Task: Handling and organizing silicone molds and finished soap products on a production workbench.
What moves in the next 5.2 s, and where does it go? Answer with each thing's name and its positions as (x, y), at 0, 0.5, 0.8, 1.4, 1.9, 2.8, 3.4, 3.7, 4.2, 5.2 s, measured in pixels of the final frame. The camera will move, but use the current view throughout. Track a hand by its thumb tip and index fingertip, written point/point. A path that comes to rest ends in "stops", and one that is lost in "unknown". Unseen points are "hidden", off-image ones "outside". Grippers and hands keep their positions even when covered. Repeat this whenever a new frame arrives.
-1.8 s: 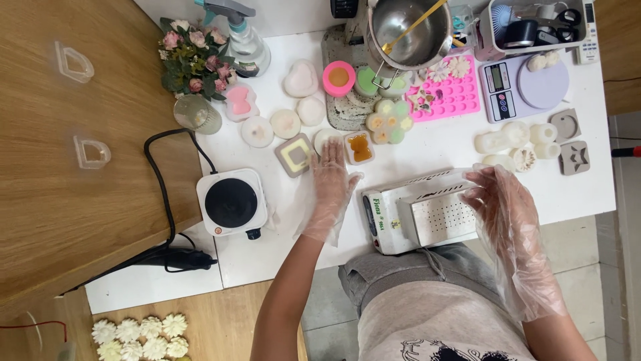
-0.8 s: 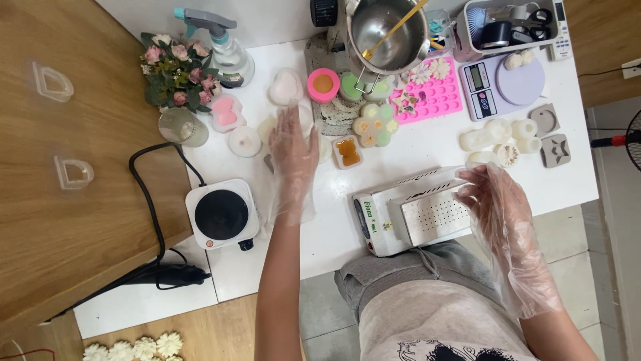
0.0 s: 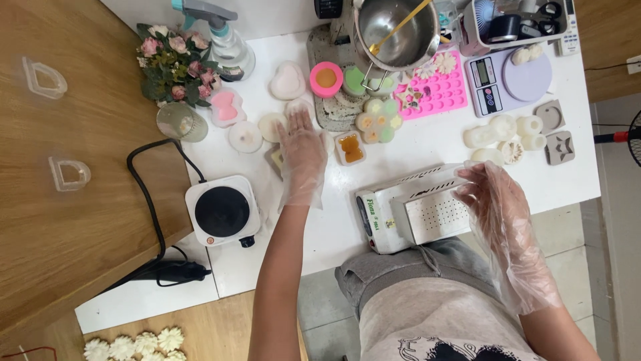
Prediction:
translucent white round silicone mold: (298, 110) (298, 110) (298, 110) (298, 110) (298, 110) (311, 95) (496, 202) (553, 198) (555, 204) (489, 182)
left hand: (325, 134)/(302, 108) (324, 124)/(289, 97) (325, 119)/(287, 90) (322, 130)/(283, 115) (309, 111)/(273, 106) (324, 103)/(293, 87) (504, 225)/(491, 163) (555, 233)/(564, 161) (546, 186)/(547, 161) (453, 162)/(442, 146)
right hand: (497, 169)/(477, 173) (517, 164)/(494, 166) (501, 161)/(477, 164) (426, 218)/(424, 185) (359, 222)/(352, 206) (428, 204)/(427, 198) (503, 201)/(486, 168) (547, 179)/(523, 157) (556, 179)/(524, 163) (538, 164)/(506, 148)

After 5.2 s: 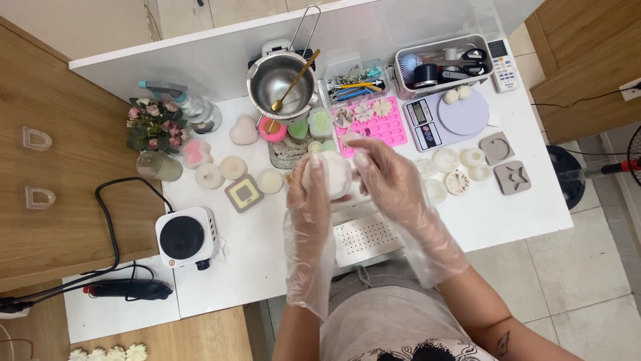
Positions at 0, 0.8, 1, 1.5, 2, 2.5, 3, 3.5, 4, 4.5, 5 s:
translucent white round silicone mold: (333, 175) (339, 169) (338, 166) (331, 167) (337, 171) (339, 165) (335, 165) (344, 173) (332, 170) (342, 174) (349, 184)
left hand: (310, 165)/(315, 156) (307, 152)/(326, 147) (307, 147)/(331, 152) (308, 157)/(310, 146) (309, 146)/(324, 149) (311, 150)/(319, 141) (317, 147)/(324, 143) (315, 146)/(331, 143) (310, 166)/(316, 153) (313, 168)/(313, 152) (303, 164)/(335, 159)
right hand: (361, 155)/(348, 148) (365, 149)/(355, 160) (367, 147)/(357, 159) (356, 148)/(347, 139) (353, 152)/(351, 158) (363, 150)/(361, 158) (346, 154)/(347, 158) (366, 150)/(363, 165) (354, 158)/(362, 158) (367, 159)/(357, 167) (379, 160)/(364, 169)

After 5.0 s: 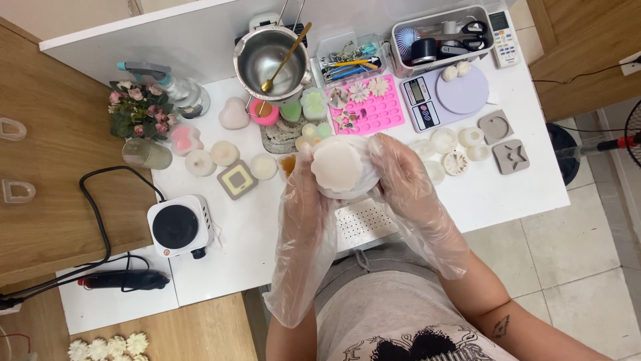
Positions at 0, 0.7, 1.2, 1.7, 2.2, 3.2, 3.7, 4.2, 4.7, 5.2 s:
translucent white round silicone mold: (347, 172) (347, 178) (342, 166) (319, 123) (303, 109) (302, 90) (367, 142) (402, 185) (367, 180) (325, 218)
pale flower-shaped soap: (337, 165) (330, 176) (330, 154) (313, 114) (302, 97) (324, 70) (399, 138) (434, 189) (470, 143) (486, 92)
left hand: (298, 153)/(332, 146) (303, 162)/(321, 151) (295, 159)/(305, 150) (289, 112)/(297, 100) (280, 101)/(275, 86) (287, 73)/(295, 71) (377, 133)/(373, 129) (417, 174)/(409, 178) (373, 175)/(366, 178) (325, 211)/(318, 217)
right hand: (378, 148)/(362, 157) (382, 157)/(363, 165) (371, 146)/(350, 141) (320, 151)/(321, 82) (307, 123)/(265, 72) (334, 84)/(338, 35) (408, 158)/(427, 106) (452, 210)/(458, 168) (476, 161)/(492, 123) (486, 98)/(507, 70)

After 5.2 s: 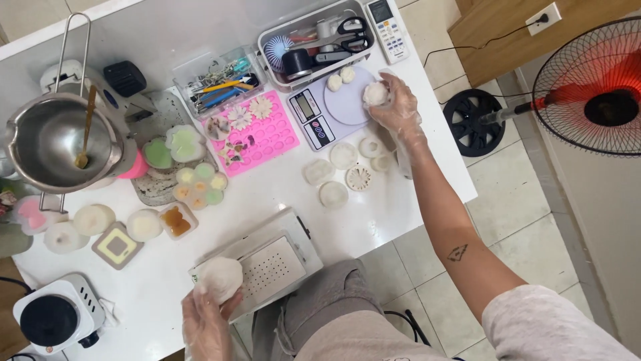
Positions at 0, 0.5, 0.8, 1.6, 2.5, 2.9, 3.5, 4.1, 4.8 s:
translucent white round silicone mold: (219, 279) (227, 267) (247, 250) (360, 240) (386, 199) stops
pale flower-shaped soap: (376, 95) (365, 85) stops
round silicone mold with cream soap: (144, 225) (144, 225) (144, 225) (144, 225) (144, 225) (144, 225) (144, 225) (155, 240) (139, 309)
left hand: (200, 285)/(206, 284) (212, 271)/(211, 274) (231, 254)/(235, 252) (347, 247)/(339, 232) (165, 321)/(171, 301) (264, 315)/(264, 302) (204, 303)/(212, 296) (161, 257)/(132, 233) (153, 325)/(89, 296)
right hand: (368, 109)/(383, 75) (360, 97)/(371, 61) (382, 96)/(399, 68) (347, 263)/(365, 225) (381, 186)/(418, 168) (182, 232)/(196, 195) (224, 198)/(237, 182) (267, 210)/(271, 205) (135, 317)/(143, 283)

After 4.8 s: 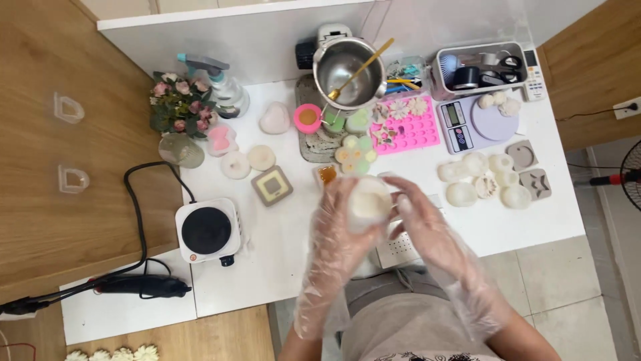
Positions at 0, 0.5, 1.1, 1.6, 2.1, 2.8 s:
round silicone mold with cream soap: (368, 204) (437, 181) (447, 193) (441, 180) (440, 188) (441, 191)
left hand: (377, 220)/(348, 174) (436, 184)/(429, 165) (426, 176)/(432, 165) (412, 179)/(414, 170) (427, 173)/(432, 177) (417, 172)/(434, 173)
right hand: (405, 197)/(391, 179) (476, 171)/(449, 165) (502, 173)/(456, 172) (499, 189)/(476, 167) (473, 171)/(452, 177) (483, 169)/(451, 177)

